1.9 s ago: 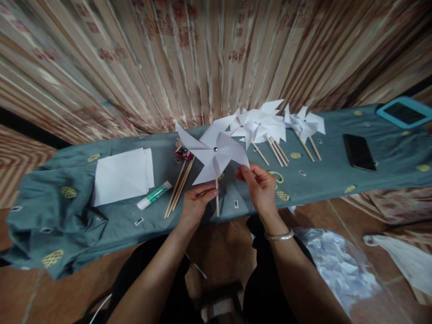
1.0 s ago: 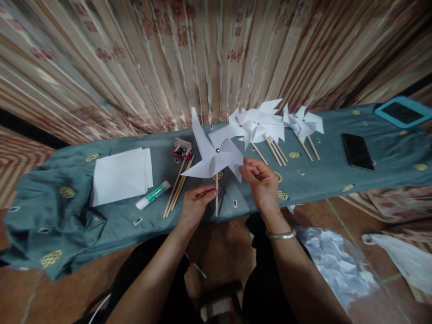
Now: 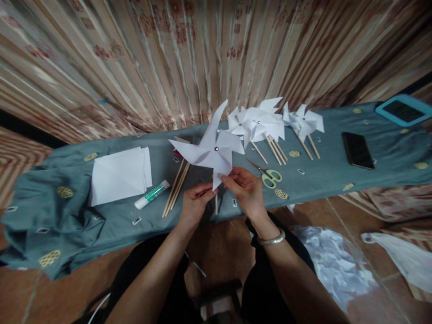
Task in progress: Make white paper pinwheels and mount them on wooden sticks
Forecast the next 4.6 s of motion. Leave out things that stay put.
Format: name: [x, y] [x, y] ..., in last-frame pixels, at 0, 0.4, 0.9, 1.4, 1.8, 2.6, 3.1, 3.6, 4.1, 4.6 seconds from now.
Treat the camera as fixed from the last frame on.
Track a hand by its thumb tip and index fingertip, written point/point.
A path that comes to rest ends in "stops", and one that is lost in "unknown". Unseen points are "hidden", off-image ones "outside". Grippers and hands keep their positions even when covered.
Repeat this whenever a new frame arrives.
right hand: [219, 178]/[224, 171] [234, 168]/[235, 170] [243, 162]/[247, 154] [241, 164]/[247, 156] [239, 165]/[244, 158] [230, 172]/[234, 164] [224, 177]/[227, 169] [220, 178]/[225, 179] [248, 162]/[253, 154] [243, 165]/[247, 158]

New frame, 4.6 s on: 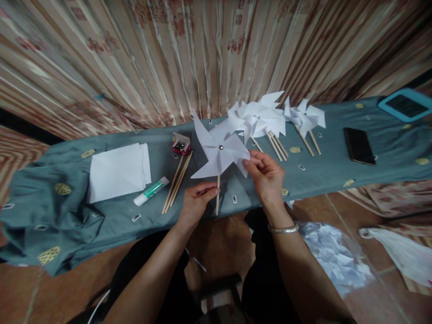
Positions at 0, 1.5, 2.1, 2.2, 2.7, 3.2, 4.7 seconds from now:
right hand: [243, 161]/[247, 153] [233, 168]/[236, 162] [229, 171]/[231, 164] [227, 172]/[229, 164] [217, 178]/[222, 168] [246, 160]/[247, 158] [255, 140]/[250, 138]

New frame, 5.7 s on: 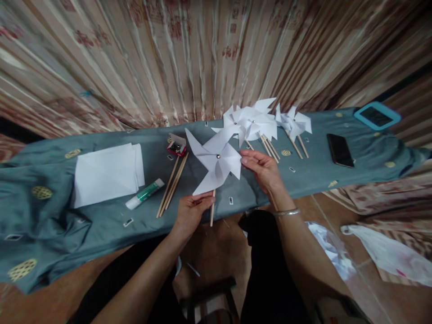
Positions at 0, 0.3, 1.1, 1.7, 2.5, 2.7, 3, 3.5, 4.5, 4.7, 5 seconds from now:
white paper pinwheel on a wooden stick: [218, 160] [217, 159] [215, 156] [215, 156] [216, 156] [216, 156] [217, 156] [212, 152] [266, 119] [290, 116] [285, 122]
left hand: [218, 198]/[214, 193] [218, 197]/[213, 192] [217, 194]/[213, 190] [217, 193]/[213, 190] [218, 194]/[214, 189] [218, 193]/[215, 190] [218, 194]/[215, 191] [216, 190]/[212, 185] [225, 183]/[220, 178] [223, 186]/[220, 180] [223, 187]/[219, 182]
right hand: [240, 161]/[242, 153] [239, 162]/[240, 155] [236, 167]/[236, 161] [233, 170]/[232, 164] [229, 175]/[228, 168] [228, 177]/[227, 170] [225, 180]/[224, 172] [231, 185]/[229, 188] [256, 165]/[255, 167] [289, 152]/[289, 153] [286, 151]/[288, 152]

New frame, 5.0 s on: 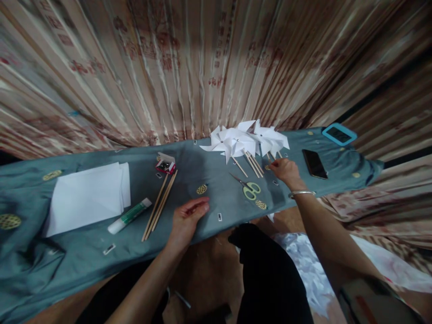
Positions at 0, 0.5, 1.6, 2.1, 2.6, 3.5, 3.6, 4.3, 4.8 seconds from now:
square white paper sheet: [86, 198] [86, 198] [86, 198] [86, 198] [88, 202] [90, 198] [120, 176] [196, 204] [201, 205]
left hand: [211, 205]/[208, 199] [211, 206]/[208, 201] [178, 223]/[180, 239] unknown
right hand: [270, 166]/[271, 167] [267, 164]/[271, 166] [173, 191]/[173, 194] unknown

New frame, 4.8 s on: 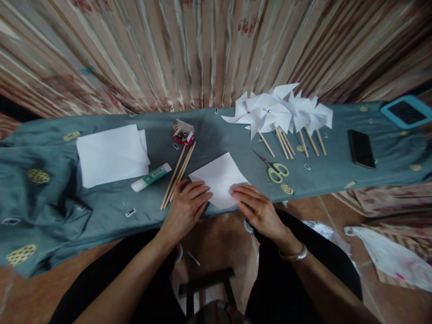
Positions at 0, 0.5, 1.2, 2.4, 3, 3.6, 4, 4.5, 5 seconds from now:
left hand: [207, 200]/[213, 195] [209, 194]/[210, 177] [223, 215]/[226, 191] [225, 213]/[224, 187] [225, 213]/[225, 187] [225, 212]/[224, 186] [226, 211]/[224, 186] [220, 209]/[220, 186] [211, 211]/[208, 186]
right hand: [237, 203]/[228, 196] [240, 185]/[240, 177] [238, 174]/[237, 167] [237, 172]/[238, 162] [237, 171]/[238, 162] [237, 171]/[238, 162] [227, 178]/[234, 163] [253, 188]/[258, 170] [267, 188]/[264, 172]

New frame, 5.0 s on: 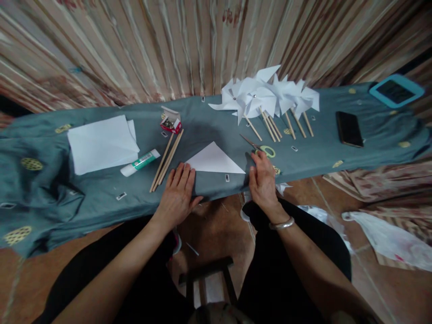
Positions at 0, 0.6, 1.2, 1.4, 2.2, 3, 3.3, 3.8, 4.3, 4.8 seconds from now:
square white paper sheet: [213, 160] [215, 159] [221, 152] [219, 153] [230, 166] [215, 172] [215, 171] [214, 175] [208, 170] [199, 170]
left hand: [200, 194]/[195, 170] [204, 193]/[199, 169] [204, 183]/[197, 156] [201, 167]/[198, 143] [210, 171]/[222, 175] [200, 190]/[208, 184] [199, 189]/[205, 188] [200, 194]/[206, 190] [191, 181]/[195, 180] [209, 195]/[215, 175]
right hand: [252, 169]/[249, 154] [236, 168]/[236, 156] [243, 166]/[244, 155] [240, 168]/[240, 157] [241, 160]/[241, 155] [234, 181]/[226, 176] [233, 183]/[225, 182] [228, 191]/[216, 188] [222, 171]/[222, 162] [218, 166]/[216, 154]

